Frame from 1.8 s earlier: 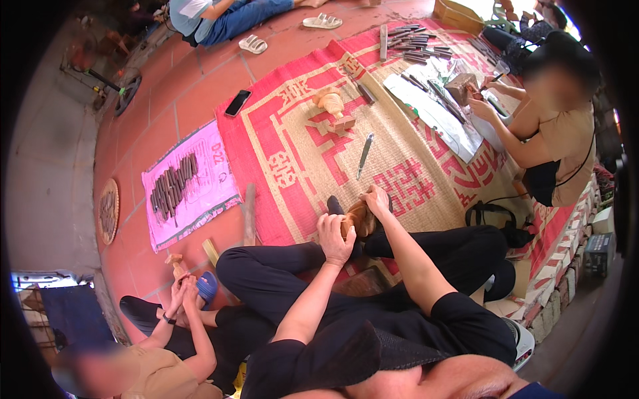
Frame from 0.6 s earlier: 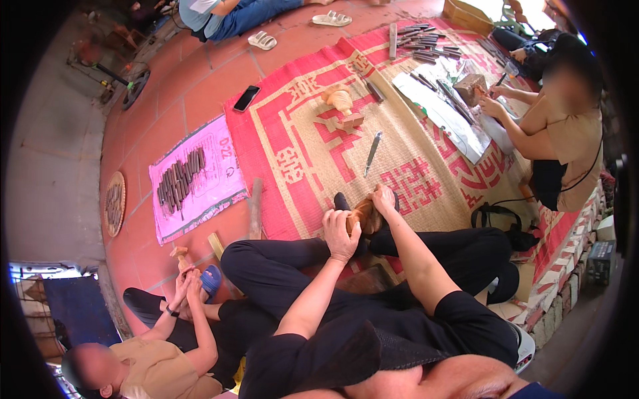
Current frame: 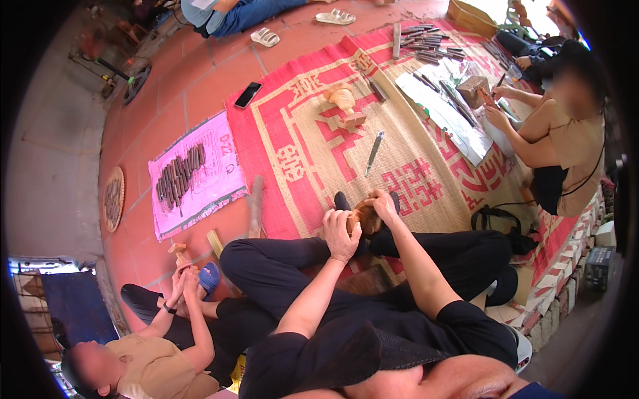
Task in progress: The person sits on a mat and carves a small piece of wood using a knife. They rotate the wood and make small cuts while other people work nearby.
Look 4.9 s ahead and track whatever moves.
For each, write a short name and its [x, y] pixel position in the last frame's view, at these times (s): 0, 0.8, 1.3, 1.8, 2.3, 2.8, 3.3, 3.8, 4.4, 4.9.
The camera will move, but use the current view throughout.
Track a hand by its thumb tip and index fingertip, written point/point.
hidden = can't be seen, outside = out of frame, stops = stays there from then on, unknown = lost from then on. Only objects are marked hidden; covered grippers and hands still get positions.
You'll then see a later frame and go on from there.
small folded brown sandpaper: [365, 202] [375, 190] [371, 195] [368, 199] stops
left hand: [358, 224]/[350, 214] [358, 223]/[350, 214] [358, 223]/[351, 214] [356, 224]/[349, 214] [358, 222]/[350, 212] [347, 213]/[341, 205] stops

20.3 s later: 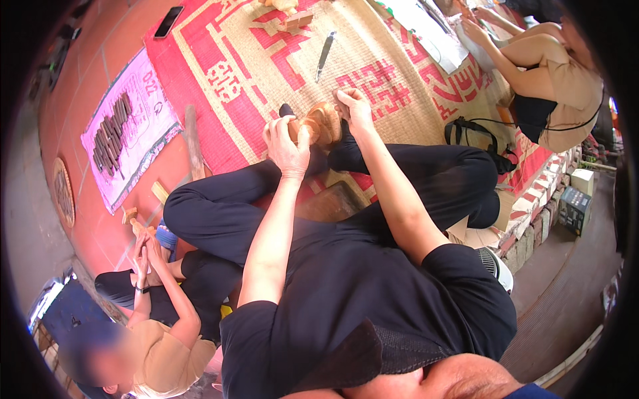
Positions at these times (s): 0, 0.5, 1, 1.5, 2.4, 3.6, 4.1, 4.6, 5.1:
small folded brown sandpaper: [342, 102] [341, 110] [347, 109] [320, 107] [320, 103] [326, 99] [328, 103] [323, 99] [318, 97]
left hand: [304, 127]/[292, 119] [302, 124]/[292, 116] [302, 122]/[292, 115] [297, 117]/[286, 111] [297, 118]/[285, 112] [296, 112]/[285, 108] [300, 110]/[286, 104] [293, 111]/[283, 107] [294, 116]/[285, 110]
right hand: [337, 94]/[339, 93] [345, 96]/[331, 93] [351, 97]/[334, 96] [317, 107]/[326, 102] [317, 108]/[320, 106] [322, 103]/[326, 103] [319, 103]/[323, 104] [318, 102]/[324, 101] [314, 100]/[320, 104]

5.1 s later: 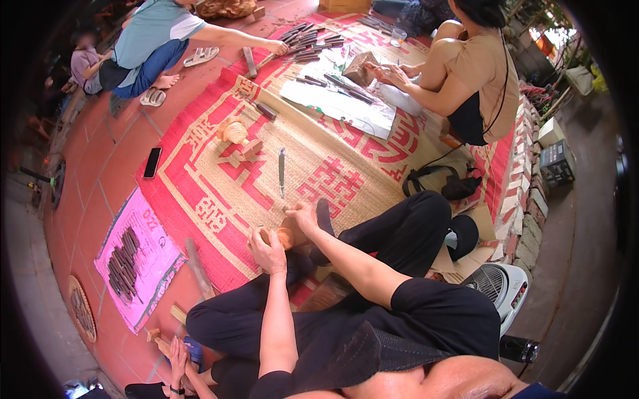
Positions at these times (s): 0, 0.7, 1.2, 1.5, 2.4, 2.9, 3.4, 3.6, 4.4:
left hand: [272, 232]/[264, 229] [278, 230]/[269, 229] [280, 230]/[271, 228] [281, 229]/[271, 228] [283, 228]/[273, 227] stops

